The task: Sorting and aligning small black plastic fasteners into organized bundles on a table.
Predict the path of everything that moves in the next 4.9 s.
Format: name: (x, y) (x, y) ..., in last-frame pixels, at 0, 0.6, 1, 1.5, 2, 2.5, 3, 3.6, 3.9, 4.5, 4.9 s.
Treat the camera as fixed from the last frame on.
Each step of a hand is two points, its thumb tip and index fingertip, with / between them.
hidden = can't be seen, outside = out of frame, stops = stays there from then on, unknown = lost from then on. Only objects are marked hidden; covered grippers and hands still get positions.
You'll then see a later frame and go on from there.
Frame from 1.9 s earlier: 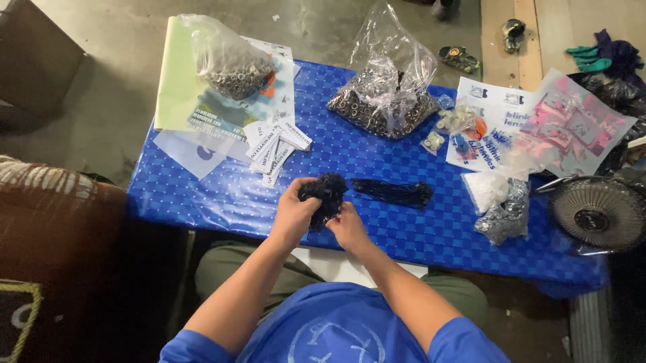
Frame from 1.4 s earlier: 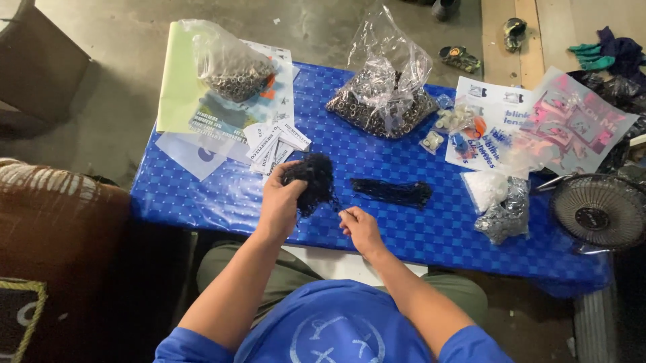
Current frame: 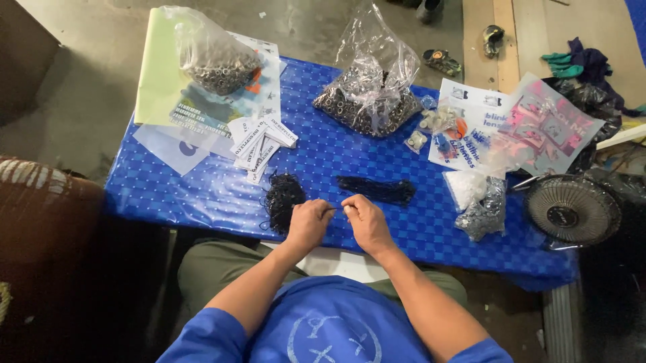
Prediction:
single thin black string fastener: (337, 208) (333, 202) (325, 200) (324, 200) (335, 197) (331, 198) (328, 199) (330, 193) (327, 192) (362, 214) (365, 215)
left hand: (334, 213)/(332, 212) (322, 204)/(326, 204) (321, 209)/(324, 207) (306, 211)/(313, 204) (323, 206)/(322, 205) (328, 202)/(330, 203) (322, 201)/(327, 202) (312, 210)/(309, 210) (299, 212)/(301, 202) (330, 217)/(327, 216) (332, 211)/(331, 204)
right hand: (347, 208)/(344, 205) (341, 211)/(339, 200) (328, 205)/(323, 197) (335, 196)/(333, 200) (348, 193)/(345, 192) (335, 197)/(333, 201) (325, 208)/(319, 199) (348, 177)/(346, 184) (349, 177)/(343, 182) (394, 218)/(393, 216) (399, 226)/(398, 219)

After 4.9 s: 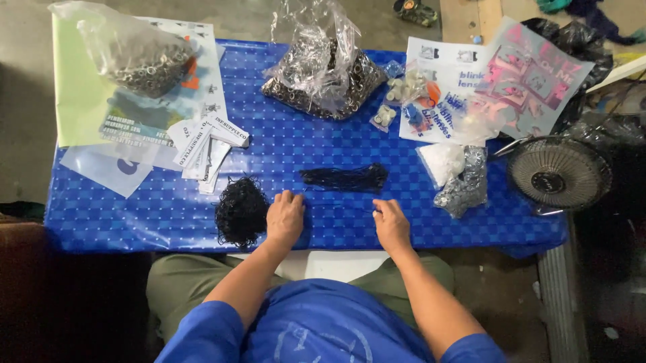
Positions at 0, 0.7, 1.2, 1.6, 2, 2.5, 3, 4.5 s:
single thin black string fastener: (338, 207) (342, 205) (343, 195) (347, 193) hidden hidden hidden hidden
left hand: (302, 207)/(300, 200) (320, 225)/(308, 201) (323, 222)/(309, 194) (332, 225)/(325, 198) (332, 222)/(324, 196) (331, 229)/(331, 204) (266, 224)/(257, 205) (266, 213)/(269, 210)
right hand: (376, 212)/(374, 205) (373, 225)/(380, 208) (373, 218)/(383, 200) (370, 217)/(378, 201) (372, 217)/(379, 201) (373, 216)/(380, 198) (337, 229)/(335, 213) (332, 202)/(329, 199)

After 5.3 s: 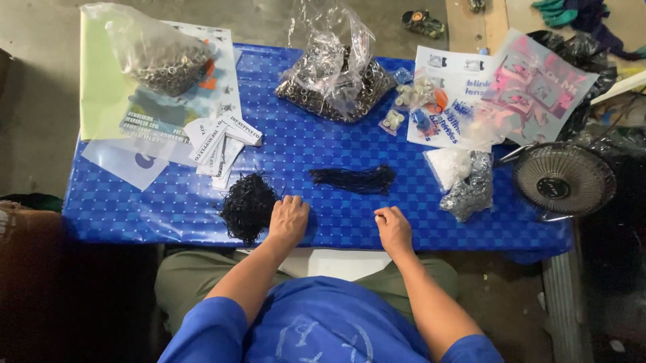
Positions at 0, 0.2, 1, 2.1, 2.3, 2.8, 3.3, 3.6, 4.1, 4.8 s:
single thin black string fastener: (342, 211) (342, 212) (347, 214) (350, 198) (352, 197) hidden hidden hidden hidden hidden
left hand: (301, 213)/(303, 213) (296, 214)/(298, 211) (320, 235)/(311, 213) (328, 221)/(323, 194) (330, 221)/(324, 196) (335, 208)/(331, 177) (329, 193)/(327, 180) (328, 190)/(325, 183) (326, 189)/(322, 182) (269, 227)/(244, 201)
right hand: (379, 216)/(377, 215) (383, 217)/(381, 213) (374, 235)/(386, 219) (377, 223)/(387, 204) (378, 219)/(388, 205) (388, 197)/(397, 176) (377, 204)/(377, 173) (380, 205)/(378, 177) (380, 196)/(381, 175) (348, 231)/(353, 211)

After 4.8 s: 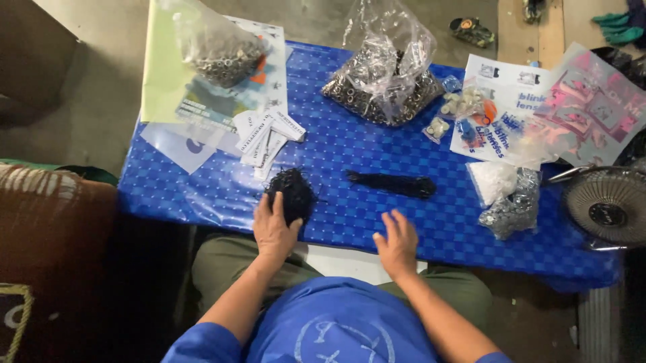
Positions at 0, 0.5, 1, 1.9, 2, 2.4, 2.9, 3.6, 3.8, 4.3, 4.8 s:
left hand: (299, 222)/(279, 194) (304, 207)/(285, 182) (305, 233)/(307, 209) (300, 239)/(316, 210) (303, 241)/(321, 213) (312, 238)/(315, 236) (311, 230)/(314, 229) (311, 231)/(318, 228) (314, 229)/(317, 230) (321, 228)/(319, 232) (322, 230)/(318, 235)
right hand: (376, 235)/(384, 215) (339, 235)/(340, 215) (346, 248)/(342, 223) (358, 234)/(357, 210) (363, 236)/(364, 211) (361, 241)/(359, 219) stops

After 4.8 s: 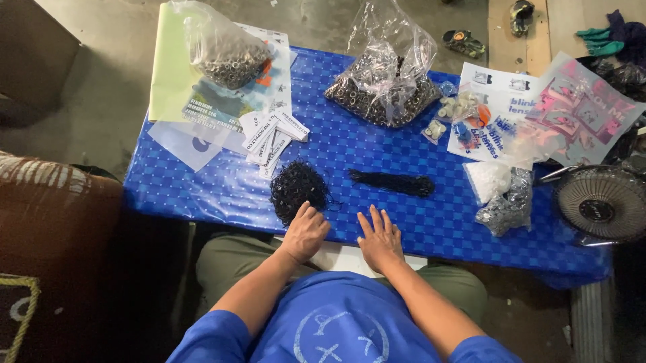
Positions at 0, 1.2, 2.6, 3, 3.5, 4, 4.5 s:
single thin black string fastener: hidden hidden hidden (341, 195) (354, 210) (360, 215) (344, 208)
left hand: (327, 225)/(323, 230) (324, 229)/(317, 200) (330, 233)/(319, 198) (330, 233)/(319, 198) (331, 233)/(319, 198) (317, 224)/(316, 198) (319, 233)/(325, 216)
right hand: (361, 239)/(360, 216) (346, 229)/(342, 209) (339, 200)/(339, 200) (347, 199)/(345, 196) (367, 218)/(366, 216) (380, 224)/(376, 218) (355, 230)/(351, 213)

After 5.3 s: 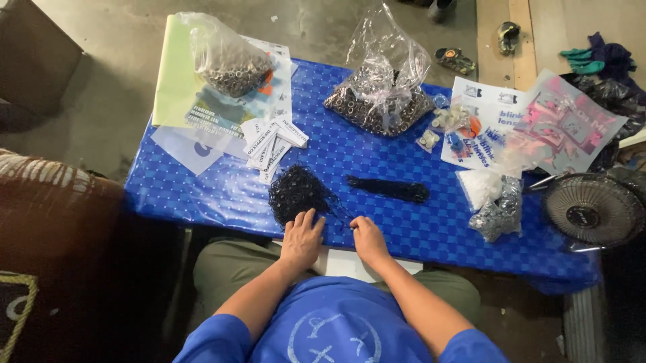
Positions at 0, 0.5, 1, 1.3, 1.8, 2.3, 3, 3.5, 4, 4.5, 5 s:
single thin black string fastener: (342, 220) (337, 210) (334, 201) (343, 202) (353, 217) (375, 218) (379, 213) (384, 202) (384, 199) hidden hidden
left hand: (319, 239)/(322, 220) (330, 213)/(332, 214) (312, 200)/(307, 202) (304, 182)/(300, 183) (341, 220)/(346, 187) (341, 211)/(340, 208) (340, 218)/(344, 198) (365, 225)/(352, 198) (367, 223)/(352, 194) (371, 224)/(364, 199) (318, 210)/(320, 203)
right hand: (357, 229)/(353, 226) (347, 212)/(343, 207) (358, 204)/(355, 201) (360, 210)/(356, 205) (364, 221)/(360, 217) (411, 225)/(409, 223) (414, 233)/(415, 219) (408, 226)/(420, 212) (409, 224)/(421, 209) (405, 222)/(415, 208) (393, 237)/(406, 221)

